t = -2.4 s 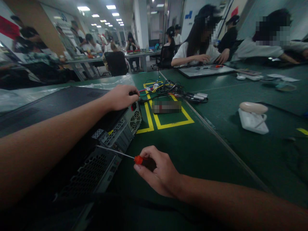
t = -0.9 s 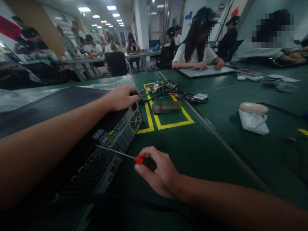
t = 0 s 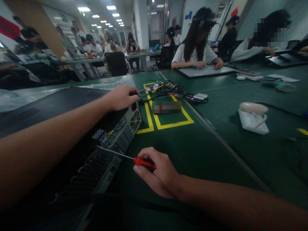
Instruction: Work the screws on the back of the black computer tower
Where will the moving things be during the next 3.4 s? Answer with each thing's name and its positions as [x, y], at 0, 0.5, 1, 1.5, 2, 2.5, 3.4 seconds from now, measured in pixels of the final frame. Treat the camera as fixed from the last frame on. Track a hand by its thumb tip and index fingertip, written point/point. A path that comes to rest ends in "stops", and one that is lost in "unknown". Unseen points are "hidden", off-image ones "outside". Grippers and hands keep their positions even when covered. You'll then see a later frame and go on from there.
red and black screwdriver: [138, 161] [138, 161] [138, 161] [138, 160] [138, 161] [140, 155] [144, 148]
right hand: [134, 168]/[137, 161] [134, 168]/[137, 161] [135, 168]/[137, 161] [135, 166]/[135, 160] [136, 170]/[140, 162] [137, 160]/[137, 159] [149, 154]/[149, 146]

